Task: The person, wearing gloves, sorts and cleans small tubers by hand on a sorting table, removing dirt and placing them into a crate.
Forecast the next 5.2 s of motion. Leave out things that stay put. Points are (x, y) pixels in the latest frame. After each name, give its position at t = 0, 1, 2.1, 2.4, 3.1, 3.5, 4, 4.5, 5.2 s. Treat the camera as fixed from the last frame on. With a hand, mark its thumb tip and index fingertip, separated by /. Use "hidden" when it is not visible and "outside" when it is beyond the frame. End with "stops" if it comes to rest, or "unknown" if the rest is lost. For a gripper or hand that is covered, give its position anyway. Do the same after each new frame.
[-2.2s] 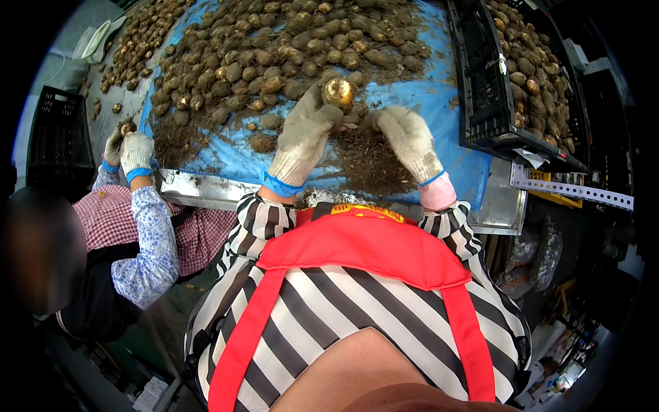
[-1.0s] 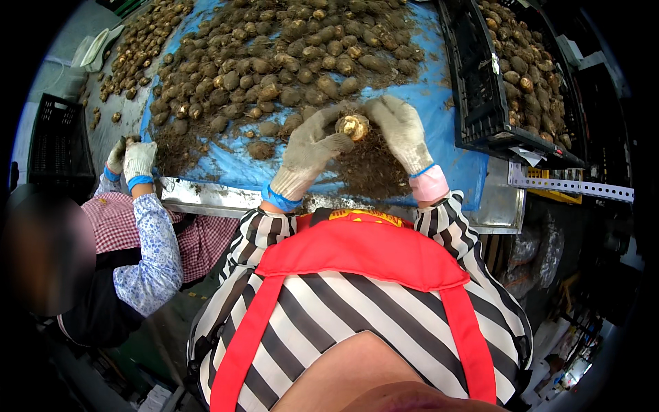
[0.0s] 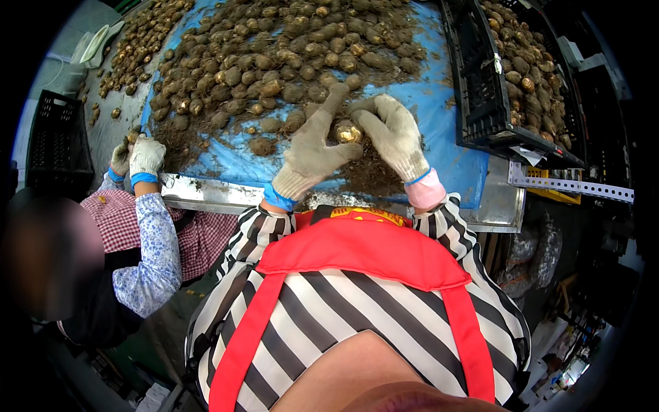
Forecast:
small brown taro tuber: (348, 132) (348, 139) (351, 145) (348, 145) (350, 137) (351, 132) (360, 144) (357, 150) (364, 148)
left hand: (360, 146)/(345, 84) (355, 155)/(345, 103) (361, 161)/(343, 101) (357, 161)/(341, 98) (354, 137)/(353, 105) (339, 126)/(349, 111) (347, 137)/(363, 135) (346, 131)/(363, 130) (354, 137)/(369, 139)
right hand: (359, 117)/(355, 109) (355, 126)/(352, 118) (357, 126)/(352, 118) (360, 128)/(355, 117) (368, 130)/(357, 113) (370, 122)/(363, 108) (368, 121)/(357, 119) (361, 142)/(350, 124) (374, 122)/(361, 124)

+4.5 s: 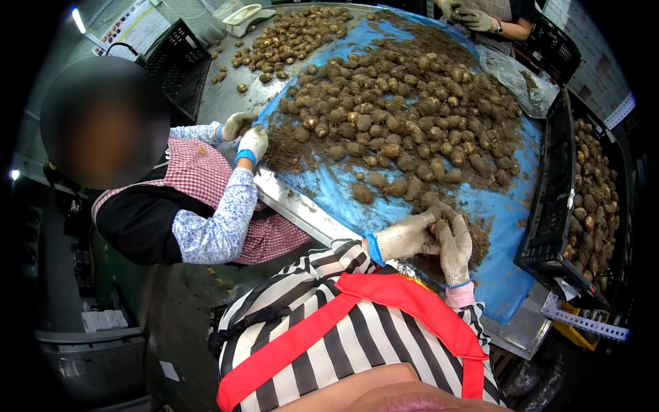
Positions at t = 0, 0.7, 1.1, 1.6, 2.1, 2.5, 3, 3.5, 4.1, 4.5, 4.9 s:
small brown taro tuber: (433, 231) (439, 232) (441, 229) (442, 229) (439, 213) (432, 187) (435, 204) (436, 204) (445, 211) stops
left hand: (432, 212)/(444, 217) (436, 220)/(446, 226) (439, 213)/(450, 217) (438, 210)/(448, 224) (425, 194)/(449, 208) (415, 183)/(435, 167) (447, 216)/(445, 179) (438, 220)/(441, 169) (445, 222)/(448, 182) (451, 225)/(462, 196) (451, 225)/(459, 195)
right hand: (440, 226)/(438, 208) (456, 214)/(445, 212) (460, 211)/(448, 207) (454, 218)/(447, 207) (470, 222)/(458, 220) (461, 211)/(461, 190) (452, 194)/(448, 190) (452, 204)/(447, 189) (457, 216)/(460, 191) (465, 211)/(461, 197) (469, 209)/(459, 194)

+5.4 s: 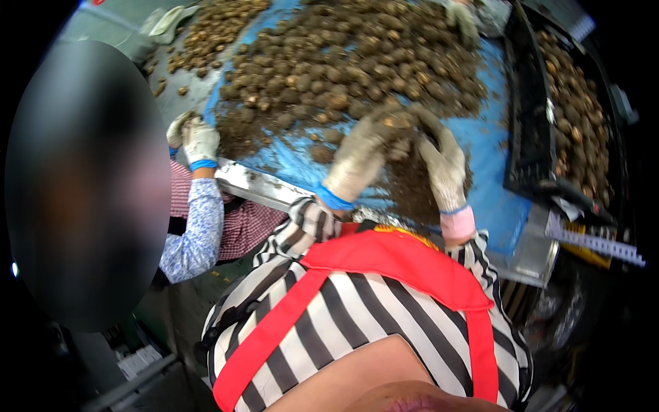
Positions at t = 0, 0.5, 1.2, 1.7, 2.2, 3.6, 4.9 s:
small brown taro tuber: (397, 123) (408, 143) (400, 138) (403, 152) (411, 149) (391, 158) hidden
left hand: (391, 129)/(401, 109) (404, 151)/(408, 126) (389, 141)/(403, 130) (396, 144)/(411, 144) (413, 159)/(407, 124) (371, 147)/(385, 150) (366, 135)/(375, 129)
right hand: (424, 138)/(424, 114) (424, 124)/(417, 118) (437, 123)/(424, 125) (408, 150)/(404, 132) (425, 145)/(416, 133) (410, 163)/(402, 141) (391, 107)/(398, 94)

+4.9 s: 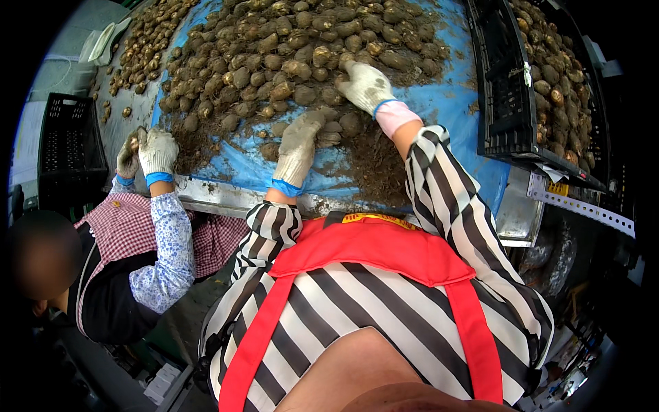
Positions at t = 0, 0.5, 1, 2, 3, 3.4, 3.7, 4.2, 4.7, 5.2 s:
small brown taro tuber: (343, 81) (350, 114) (359, 117) (371, 138) (378, 147) (367, 137) (361, 127) (365, 134) (374, 153) (367, 131)
left hand: (318, 120)/(327, 111) (347, 118)/(348, 105) (359, 131)/(357, 98) (370, 155)/(366, 115) (365, 150)/(368, 121) (355, 140)/(356, 115) (348, 139)/(350, 104) (350, 140)/(352, 107) (363, 154)/(365, 111) (375, 144)/(356, 109)
right hand: (342, 83)/(348, 68) (356, 116)/(348, 92) (380, 113)/(375, 101) (394, 110)/(385, 109) (403, 112)/(394, 105) (368, 155)/(373, 158) (391, 141)/(383, 128) (395, 121)/(388, 113) (387, 126)/(378, 117) (385, 124)/(381, 117)

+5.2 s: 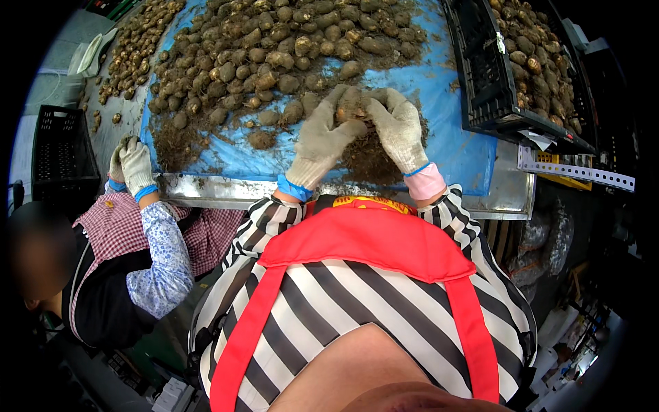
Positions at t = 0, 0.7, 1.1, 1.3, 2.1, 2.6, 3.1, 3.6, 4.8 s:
small brown taro tuber: (351, 109) (354, 125) (351, 134) (361, 129) (355, 120) (351, 127) (359, 124) (355, 130) hidden
left hand: (360, 121)/(340, 91) (354, 131)/(359, 113) (341, 131)/(361, 125) (358, 136)/(364, 124) (355, 129)/(344, 91) (341, 126)/(356, 110) (349, 134)/(360, 120) (348, 135)/(354, 126) (295, 102)/(306, 102)
right hand: (369, 101)/(364, 96) (376, 89)/(364, 86) (359, 121)/(347, 109) (372, 90)/(361, 91) (365, 94)/(358, 93) (366, 119)/(351, 101) (384, 91)/(367, 87) (363, 124)/(350, 111) (360, 69)/(359, 58)

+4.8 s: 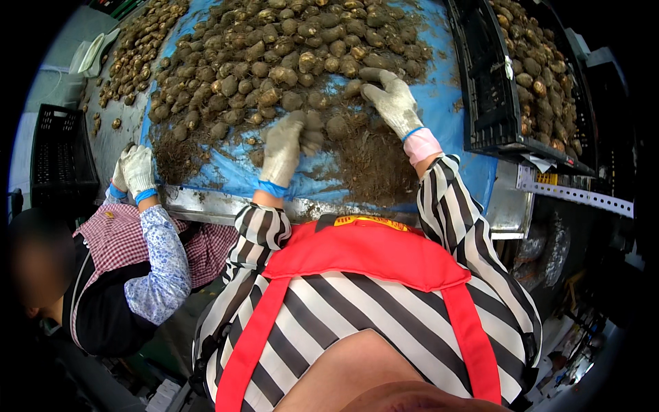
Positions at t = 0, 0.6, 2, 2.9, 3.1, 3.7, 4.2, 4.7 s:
small brown taro tuber: (332, 64) (335, 59) (344, 124) (345, 123) (347, 126) (357, 129) (357, 125) (359, 121)
left hand: (297, 119)/(308, 118) (311, 125)/(321, 120) (349, 132)/(340, 96) (351, 132)/(346, 104) (348, 131)/(345, 106) (354, 134)/(353, 113) (355, 134)/(354, 111) (355, 133)/(364, 115)
right hand: (364, 87)/(364, 75) (336, 61)/(335, 53) (362, 109)/(359, 101) (361, 119)/(356, 108) (364, 111)/(365, 104) (366, 117)/(359, 109) (369, 118)/(360, 110) (371, 121)/(361, 106)

